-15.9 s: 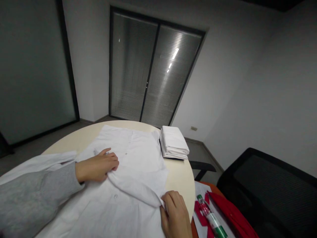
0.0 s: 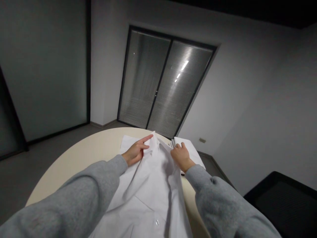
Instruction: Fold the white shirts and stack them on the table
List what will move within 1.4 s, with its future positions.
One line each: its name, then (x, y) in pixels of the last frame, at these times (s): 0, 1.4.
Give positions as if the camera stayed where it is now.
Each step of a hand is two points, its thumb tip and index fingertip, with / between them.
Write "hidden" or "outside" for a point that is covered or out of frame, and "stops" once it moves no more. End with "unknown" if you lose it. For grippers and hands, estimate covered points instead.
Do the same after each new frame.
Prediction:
white button-up shirt: (146, 188) (135, 183)
left hand: (151, 151)/(154, 138) (71, 231)/(88, 203)
right hand: (174, 154)/(173, 156) (140, 196)/(133, 183)

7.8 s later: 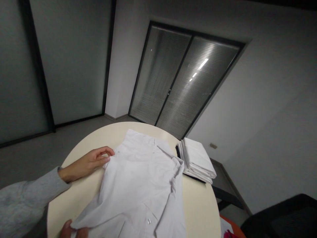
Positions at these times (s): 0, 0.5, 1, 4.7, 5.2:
white button-up shirt: (141, 188) (140, 188) (138, 185) (126, 184) (122, 188)
left hand: (113, 157)/(115, 157) (114, 164)/(120, 158) (118, 168)/(119, 165) (93, 191)/(99, 176) (86, 210)/(93, 199)

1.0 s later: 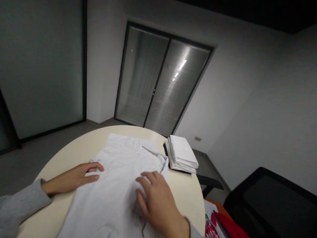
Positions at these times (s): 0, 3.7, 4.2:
white button-up shirt: (124, 188) (110, 190) (108, 196)
left hand: (101, 176)/(103, 172) (72, 206)/(79, 189) (65, 229)/(75, 215)
right hand: (135, 190)/(134, 182) (143, 143)/(144, 143) (145, 161)/(145, 162)

